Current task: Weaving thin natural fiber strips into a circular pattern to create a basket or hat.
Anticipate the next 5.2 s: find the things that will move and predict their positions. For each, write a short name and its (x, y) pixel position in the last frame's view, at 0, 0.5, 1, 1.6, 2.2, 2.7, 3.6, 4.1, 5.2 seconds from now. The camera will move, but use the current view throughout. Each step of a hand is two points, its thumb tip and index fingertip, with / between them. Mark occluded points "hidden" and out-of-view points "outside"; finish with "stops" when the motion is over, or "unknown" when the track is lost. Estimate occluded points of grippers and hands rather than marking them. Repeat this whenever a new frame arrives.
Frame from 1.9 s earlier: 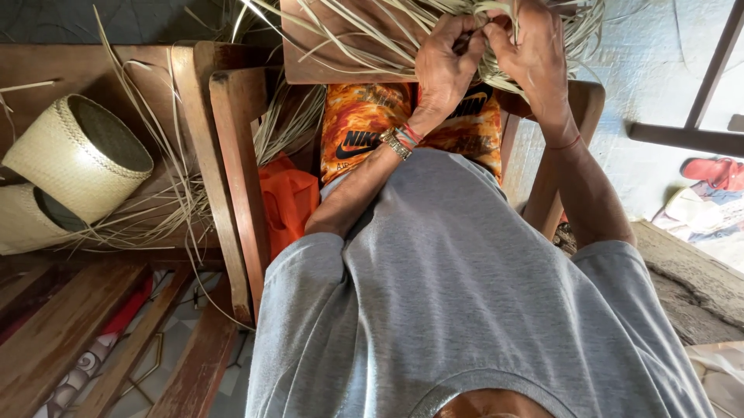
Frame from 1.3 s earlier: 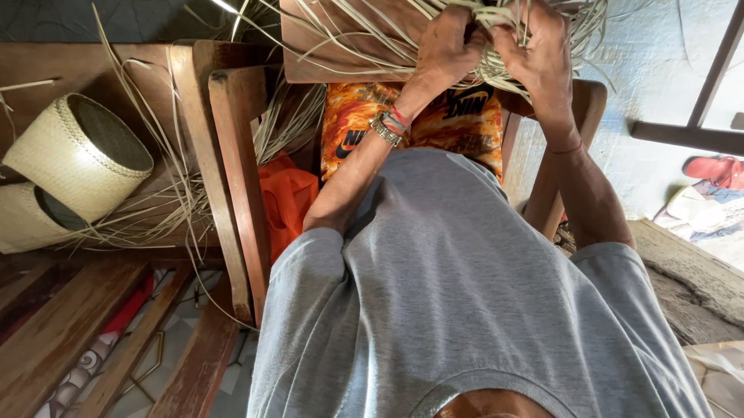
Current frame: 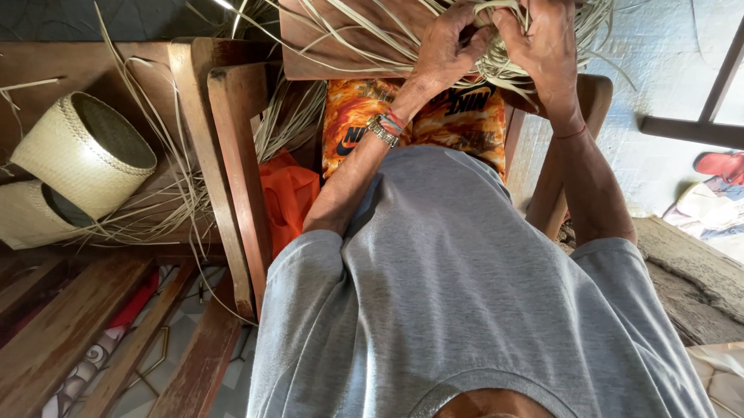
left hand: (481, 33)/(476, 40) (475, 37)/(476, 38) (484, 34)/(481, 44) (491, 28)/(480, 44) (491, 22)/(474, 41) (492, 26)/(472, 51) (490, 33)/(480, 54) (496, 38)/(473, 61) (484, 37)/(472, 53)
right hand: (501, 13)/(515, 9) (496, 28)/(495, 17) (495, 43)/(504, 38) (503, 37)/(508, 41) (491, 46)/(496, 49) outside/(502, 15) (494, 4)/(500, 14) (494, 46)/(493, 46) (504, 20)/(494, 28)

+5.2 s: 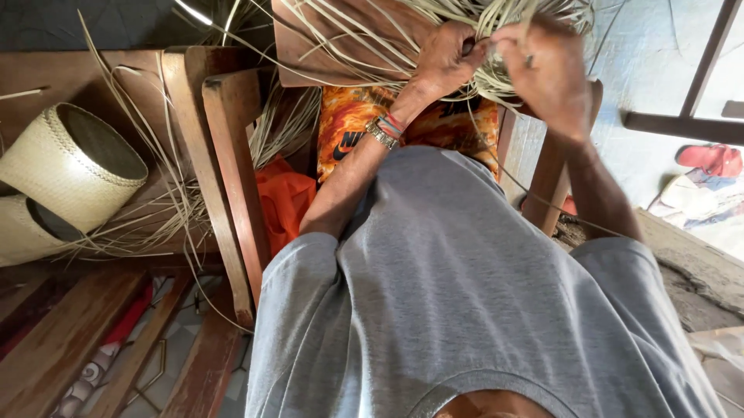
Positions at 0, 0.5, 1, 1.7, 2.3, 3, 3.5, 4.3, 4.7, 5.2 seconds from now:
round woven fiber piece with long loose strips: (500, 46) (506, 50) (505, 47) (510, 40) (520, 44) (514, 39) (518, 41) (503, 47) stops
left hand: (480, 47)/(468, 63) (489, 45)/(462, 66) (482, 53)/(473, 62) (483, 57)/(473, 69) (497, 39)/(494, 47) (503, 14)/(476, 55) (490, 47)/(487, 43) (456, 39)/(470, 32) (472, 43)/(466, 65) (465, 51)/(468, 52)
right hand: (501, 33)/(492, 41) (739, 8)/(722, 35) (498, 44)/(495, 38) (488, 42)/(492, 42) (735, 55)/(704, 81) (514, 40)/(511, 34) (511, 60)/(510, 43) (511, 52)/(509, 37) (506, 50)/(501, 28) (494, 31)/(486, 32)

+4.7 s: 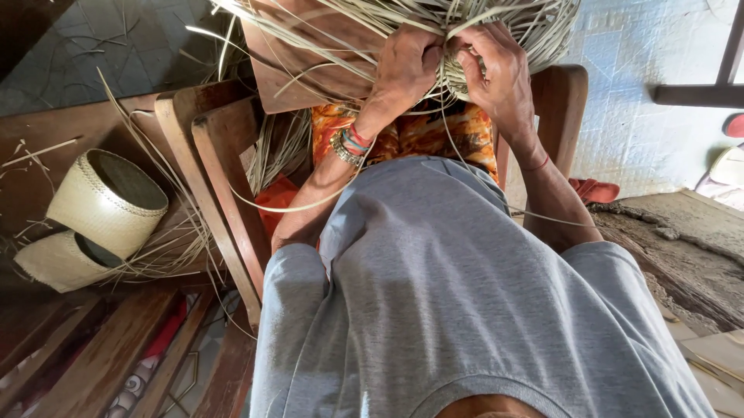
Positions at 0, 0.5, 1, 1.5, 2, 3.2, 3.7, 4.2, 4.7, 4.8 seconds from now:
round woven fiber piece with long loose strips: (463, 49) (463, 47) (464, 46) (480, 44) (485, 48) (495, 52) (496, 48) (486, 51) (484, 49) (486, 45)
left hand: (435, 46)/(433, 68) (429, 55)/(432, 56) (430, 55)/(439, 56) (432, 57)/(440, 61) (453, 61)/(447, 71) (463, 68)/(456, 80) (468, 64)/(463, 78) (476, 62)/(471, 72) (472, 64)/(470, 72) (473, 64)/(483, 62)
right hand: (464, 50)/(454, 30) (451, 32)/(443, 35) (451, 36)/(447, 39) (449, 79)/(449, 73) (457, 80)/(468, 81) (472, 86)/(488, 101) (479, 86)/(481, 95) (469, 46)/(472, 58) (476, 48)/(477, 47) (471, 51)/(475, 45)

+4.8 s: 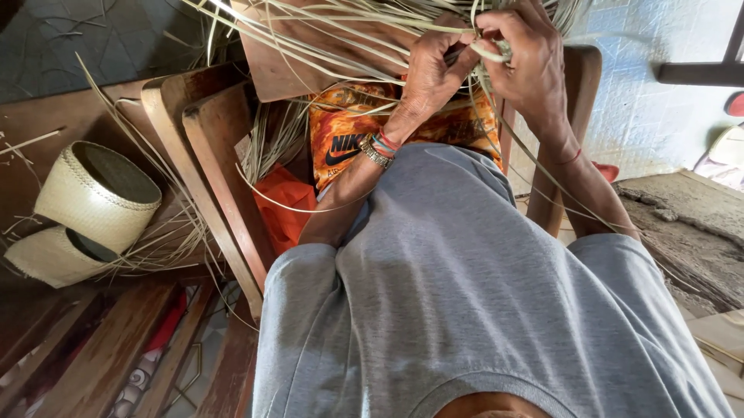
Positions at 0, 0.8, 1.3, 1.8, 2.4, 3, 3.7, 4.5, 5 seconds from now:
left hand: (480, 47)/(491, 44) (453, 48)/(469, 44) (460, 61)/(469, 45) (460, 68)/(453, 75) (465, 58)/(475, 56) (465, 48)/(480, 56) (461, 68)/(481, 55) (482, 53)/(485, 57) (482, 46)/(474, 56)
right hand: (480, 33)/(483, 26) (472, 85)/(480, 82) (481, 75)/(505, 81) (495, 51)/(495, 55) (481, 35)/(475, 43) (489, 59)/(499, 57) (489, 61)/(517, 88) (479, 28)/(489, 37) (482, 28)/(504, 34)

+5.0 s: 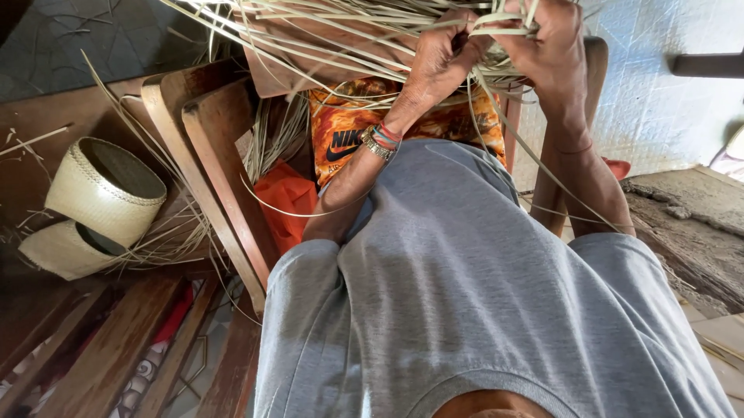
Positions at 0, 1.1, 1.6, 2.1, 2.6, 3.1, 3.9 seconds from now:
round woven fiber piece with long loose strips: (500, 26) (517, 16) (508, 10) (512, 11) (515, 8) (515, 11) (507, 20)
left hand: (484, 39)/(475, 49) (482, 30)/(484, 41) (472, 36)/(478, 40) (485, 28)/(481, 40) outside outside (444, 43)/(454, 42)
right hand: (484, 20)/(506, 26) outside (472, 41)/(481, 40) (519, 39)/(500, 32) (492, 52)/(504, 20) (492, 55)/(497, 37) (489, 53)/(493, 40)

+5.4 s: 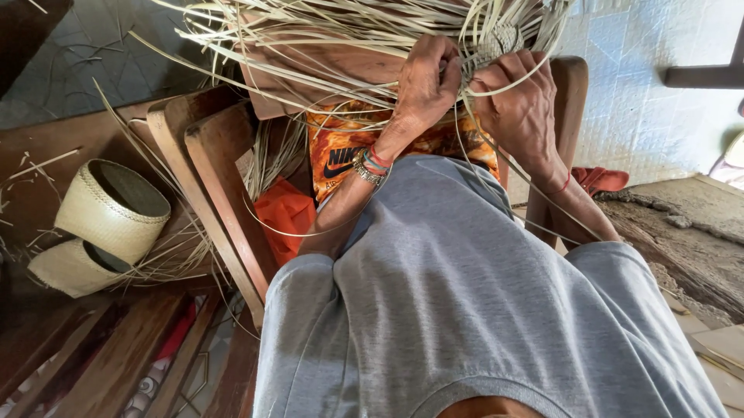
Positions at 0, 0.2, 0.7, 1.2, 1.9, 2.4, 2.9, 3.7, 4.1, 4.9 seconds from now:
left hand: (454, 62)/(453, 62) (452, 63)/(452, 65) (454, 66)/(456, 62) (449, 71)/(453, 64) (441, 66)/(450, 67) (446, 78)/(452, 70) (451, 69)/(452, 69) (456, 70)/(455, 68) (453, 75)/(458, 73) (451, 67)/(463, 55)
right hand: (476, 75)/(481, 86) (481, 83)/(480, 92) (475, 79)/(471, 91) (480, 50)/(474, 56) (464, 88)/(468, 88) (478, 83)/(493, 98) (469, 84)/(472, 88) (475, 65)/(475, 75) (470, 57)/(469, 64) (470, 81)/(487, 87)

